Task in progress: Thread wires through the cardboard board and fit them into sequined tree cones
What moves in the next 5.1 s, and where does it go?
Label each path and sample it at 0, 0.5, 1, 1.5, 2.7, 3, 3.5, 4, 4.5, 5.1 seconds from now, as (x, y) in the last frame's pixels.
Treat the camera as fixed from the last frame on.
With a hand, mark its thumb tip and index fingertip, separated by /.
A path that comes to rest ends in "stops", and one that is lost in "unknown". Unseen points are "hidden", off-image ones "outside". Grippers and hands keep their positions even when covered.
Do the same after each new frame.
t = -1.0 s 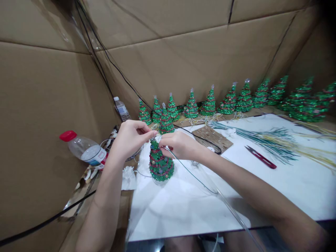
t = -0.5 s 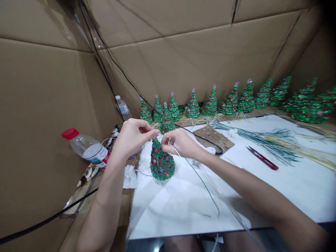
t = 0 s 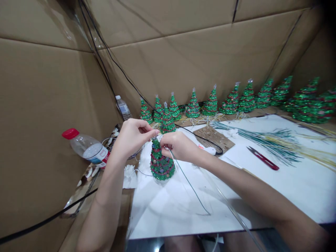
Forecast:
green and white wire pair: (184, 174) (185, 172) (187, 168) (184, 168) (183, 170) (188, 162) (187, 166) (176, 175) (185, 169) (185, 166)
right hand: (165, 149)/(165, 153) (165, 148)/(165, 153) (164, 148)/(166, 150) (162, 148)/(162, 152) (162, 149)/(161, 147) (162, 147)/(163, 150) (162, 147)/(164, 150) (164, 147)/(165, 150) (164, 148)/(164, 153) (166, 147)/(167, 152)

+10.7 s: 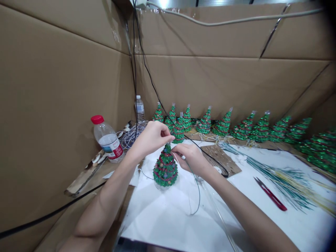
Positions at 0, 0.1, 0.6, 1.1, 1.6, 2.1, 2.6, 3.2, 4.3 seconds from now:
green sequined tree cone: (165, 169) (165, 168) (165, 168) (166, 163) (168, 171) (177, 176) (180, 179) (181, 178) (179, 173)
green and white wire pair: (191, 171) (191, 170) (198, 160) (195, 159) (211, 166) (218, 171) (212, 170) (205, 169) (208, 170)
left hand: (173, 137)/(169, 142) (173, 138)/(169, 142) (172, 146)/(171, 146) (177, 133)/(174, 136) (187, 125)/(184, 134) (184, 124)/(184, 137) (183, 121)/(184, 136) (187, 124)/(185, 136) (183, 126)/(184, 140)
right hand: (174, 154)/(173, 157) (174, 154)/(173, 157) (172, 151)/(173, 153) (180, 144)/(177, 146) (188, 141)/(187, 145) (190, 144)/(187, 147) (189, 149)/(185, 151) (192, 150)/(186, 151) (191, 156)/(186, 151)

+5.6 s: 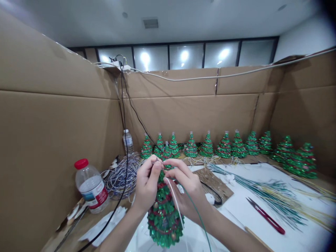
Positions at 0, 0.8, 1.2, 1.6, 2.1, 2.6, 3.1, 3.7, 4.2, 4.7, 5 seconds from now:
green sequined tree cone: (165, 211) (165, 214) (165, 215) (163, 220) (161, 219) (159, 214) (160, 215) (161, 218) (161, 219) (160, 223) (160, 224)
green and white wire pair: (189, 198) (185, 203) (185, 203) (188, 205) (190, 205) (188, 204) (200, 203) (197, 206) (191, 202) (195, 205) (194, 207)

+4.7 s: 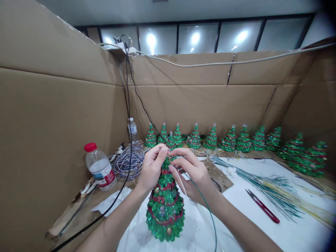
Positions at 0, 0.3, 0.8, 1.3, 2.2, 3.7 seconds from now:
green sequined tree cone: (165, 204) (164, 205) (163, 206) (163, 204) (159, 204) (157, 202)
green and white wire pair: (199, 192) (198, 194) (198, 194) (199, 191) (197, 190) (192, 189)

